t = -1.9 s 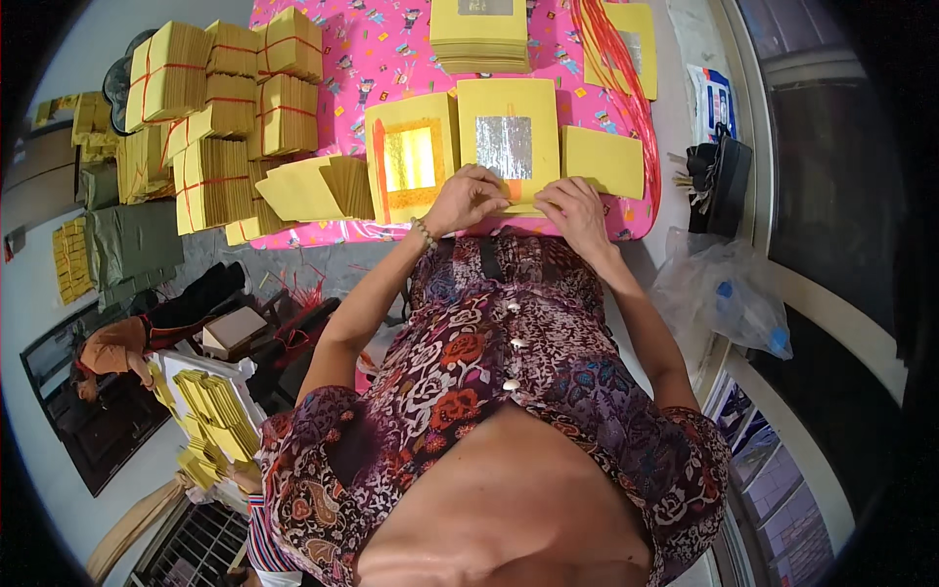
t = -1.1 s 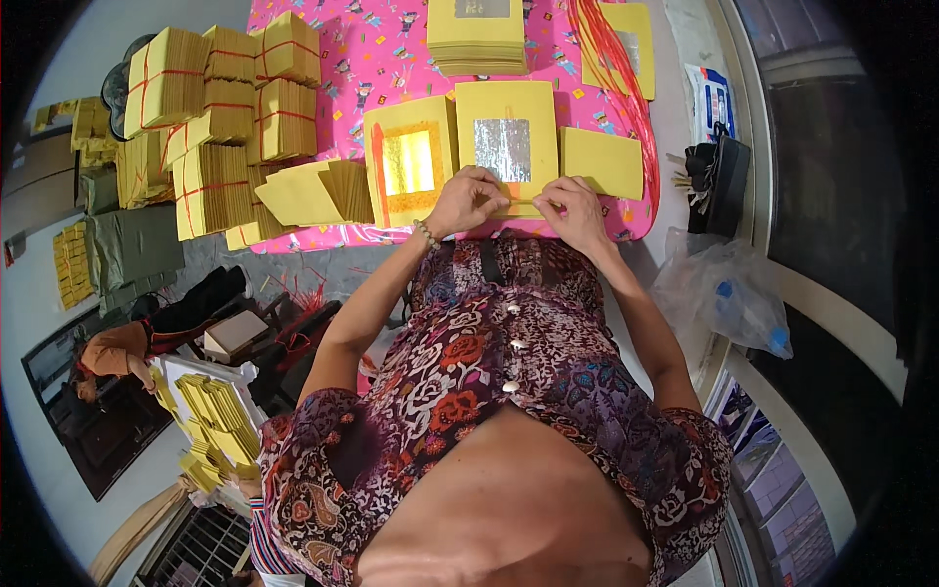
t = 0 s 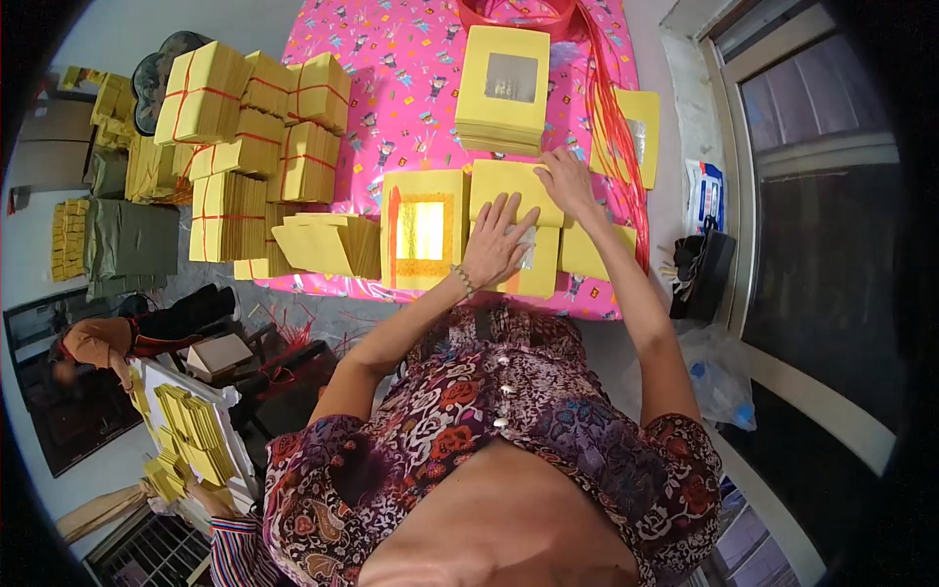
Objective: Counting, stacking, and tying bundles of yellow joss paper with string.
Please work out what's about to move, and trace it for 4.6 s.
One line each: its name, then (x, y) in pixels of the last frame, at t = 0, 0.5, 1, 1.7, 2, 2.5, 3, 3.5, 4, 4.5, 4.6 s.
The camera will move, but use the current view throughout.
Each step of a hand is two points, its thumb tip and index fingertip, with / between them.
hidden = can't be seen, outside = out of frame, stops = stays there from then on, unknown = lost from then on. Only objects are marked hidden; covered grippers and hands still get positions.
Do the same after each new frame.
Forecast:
yellow joss paper with silver foil: (518, 192) (518, 193) (520, 195) (521, 195) (517, 193) (516, 188) (603, 237) (594, 244) stops
right hand: (536, 169)/(542, 161) (523, 175)/(523, 161) (533, 254)/(538, 216) unknown

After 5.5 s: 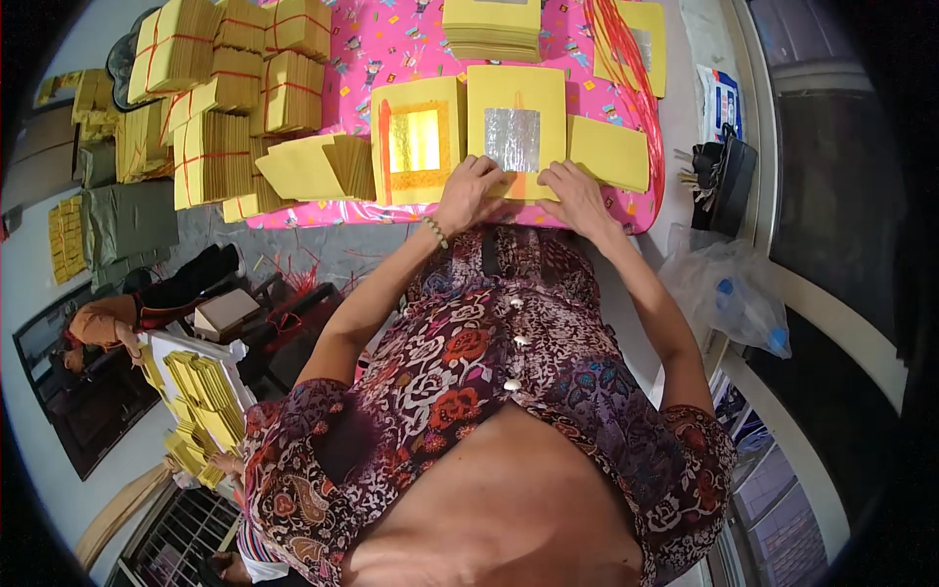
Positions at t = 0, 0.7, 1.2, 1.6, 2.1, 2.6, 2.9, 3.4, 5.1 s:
yellow joss paper with silver foil: (516, 134) (515, 132) (517, 130) (518, 118) (522, 98) (522, 100) (526, 101) (526, 103) (612, 155)
left hand: (499, 200)/(504, 178) (503, 187)/(499, 184) (505, 185)/(500, 183) (506, 178)/(502, 160) (534, 163)/(536, 112) (539, 158)/(537, 111) (539, 162)/(536, 115) (540, 162)/(537, 115) (533, 170)/(556, 125)
right hand: (544, 203)/(546, 184) (543, 187)/(552, 187) (543, 187)/(552, 186) (544, 173)/(552, 167) (545, 80)/(552, 74) (536, 83)/(538, 72) (543, 94)/(545, 76) (539, 177)/(546, 131) (618, 180)/(615, 178)

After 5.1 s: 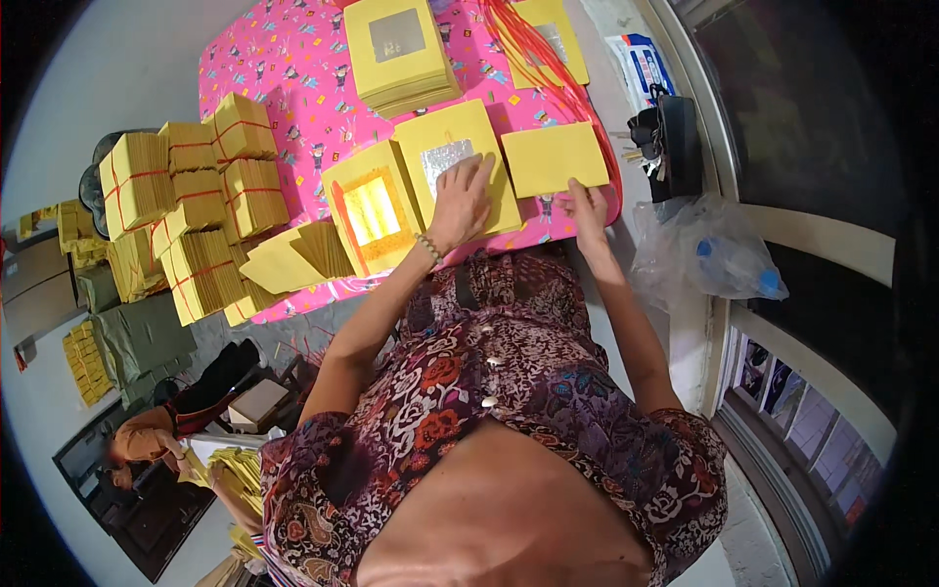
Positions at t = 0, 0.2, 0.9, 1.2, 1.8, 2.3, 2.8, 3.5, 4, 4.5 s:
left hand: (485, 201)/(489, 153) (501, 208)/(513, 165) (546, 223)/(548, 184) (537, 223)/(537, 184) (468, 244)/(465, 212) (470, 237)/(462, 230) (471, 233)/(463, 227) (470, 231)/(463, 225) (474, 242)/(468, 222) (468, 235)/(463, 218)
right hand: (571, 180)/(569, 178) (566, 179)/(561, 181) (567, 191)/(576, 174) (568, 188)/(574, 170) (507, 233)/(500, 213) (508, 227)/(509, 214) (507, 222)/(509, 217) (504, 236)/(500, 212) stops

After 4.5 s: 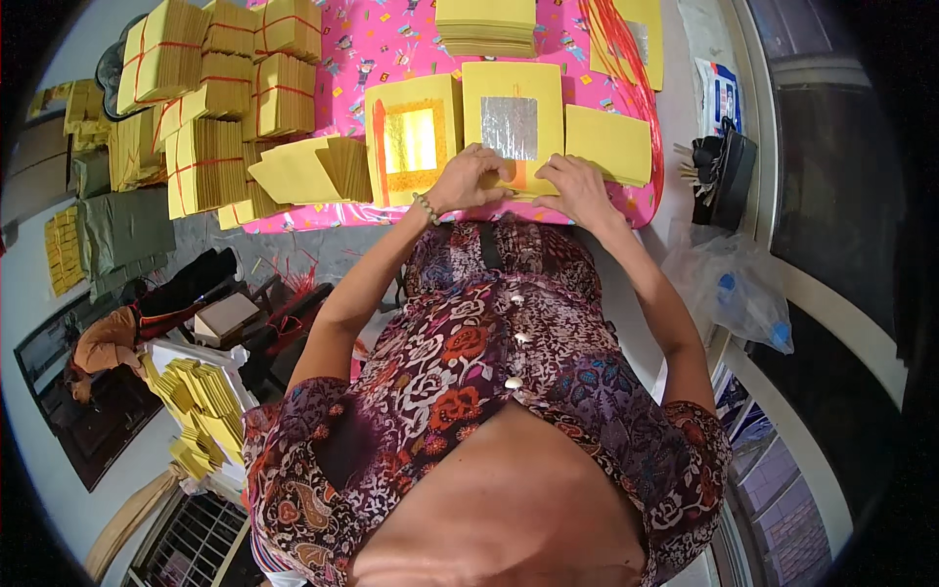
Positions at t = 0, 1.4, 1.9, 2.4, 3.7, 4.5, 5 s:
yellow joss paper with silver foil: (512, 128) (522, 99) (525, 98) (527, 101) (522, 93) (619, 152) (613, 151)
left hand: (502, 194)/(503, 176) (539, 160)/(540, 109) (540, 164)/(542, 115) (540, 173)/(543, 119) (505, 133)/(515, 106) (567, 185)/(595, 154) (575, 181)/(588, 167)
right hand: (540, 201)/(544, 179) (535, 81)/(539, 71) (548, 117)/(549, 88) (541, 169)/(551, 123) (527, 122)/(522, 130) (618, 176)/(615, 175) (615, 178)/(611, 186)

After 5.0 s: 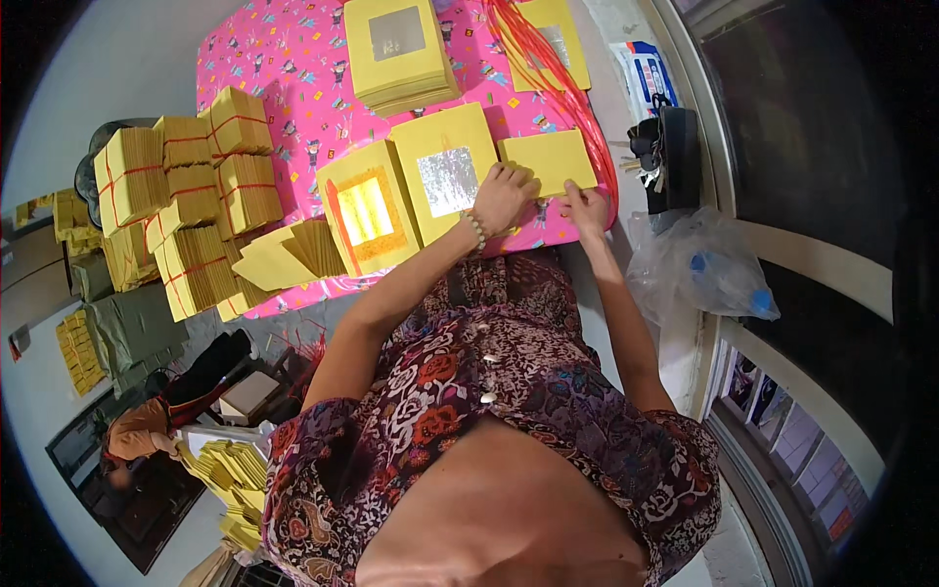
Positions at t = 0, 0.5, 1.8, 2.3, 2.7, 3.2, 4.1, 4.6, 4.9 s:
yellow joss paper with silver foil: (446, 173) (446, 173) (454, 174) (454, 173) (452, 170) (451, 144) stops
left hand: (526, 199)/(536, 182) (507, 217)/(512, 186) (462, 232)/(461, 227) (462, 232)/(462, 227) (462, 225)/(456, 219) (480, 206)/(475, 167) (485, 191)/(471, 147) (487, 197)/(471, 151) (485, 199)/(470, 148)
right hand: (566, 183)/(566, 191) (570, 190)/(578, 189) (504, 222)/(507, 218) (504, 221)/(508, 217) (497, 222)/(500, 212) (477, 127)/(485, 119) (460, 120)/(454, 108) (492, 194)/(479, 155) (490, 200)/(481, 156)

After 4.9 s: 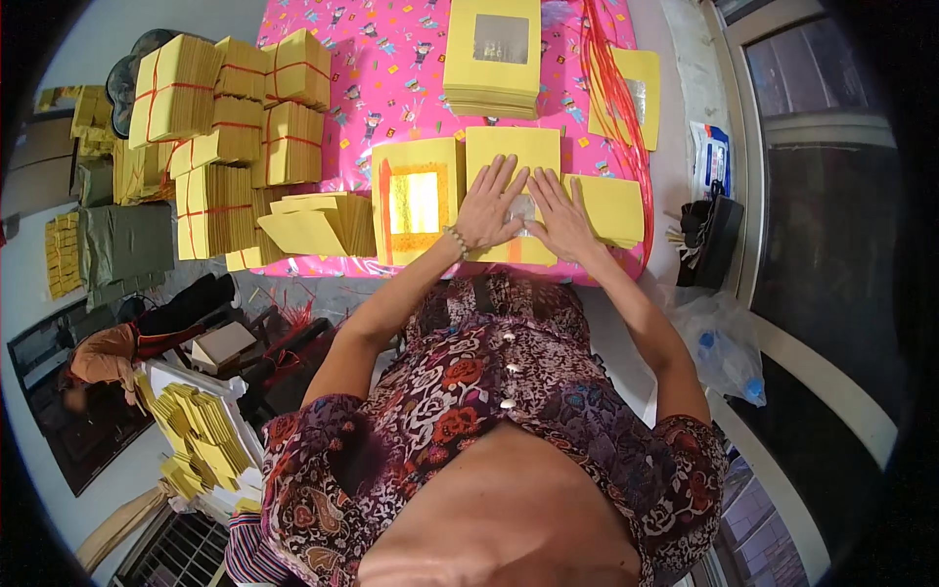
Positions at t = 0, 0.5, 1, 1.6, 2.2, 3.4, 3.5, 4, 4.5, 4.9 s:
yellow joss paper with silver foil: (514, 158) (512, 158) (507, 150) (565, 150) (584, 195) stops
left hand: (525, 220)/(525, 169) (508, 224)/(512, 177) (505, 185)/(508, 156) (532, 175)/(555, 146) (557, 226)/(581, 207) (490, 255)/(495, 226) (488, 251)/(494, 225) (489, 245)/(495, 233) (491, 238)/(493, 234) (493, 238)/(494, 233)

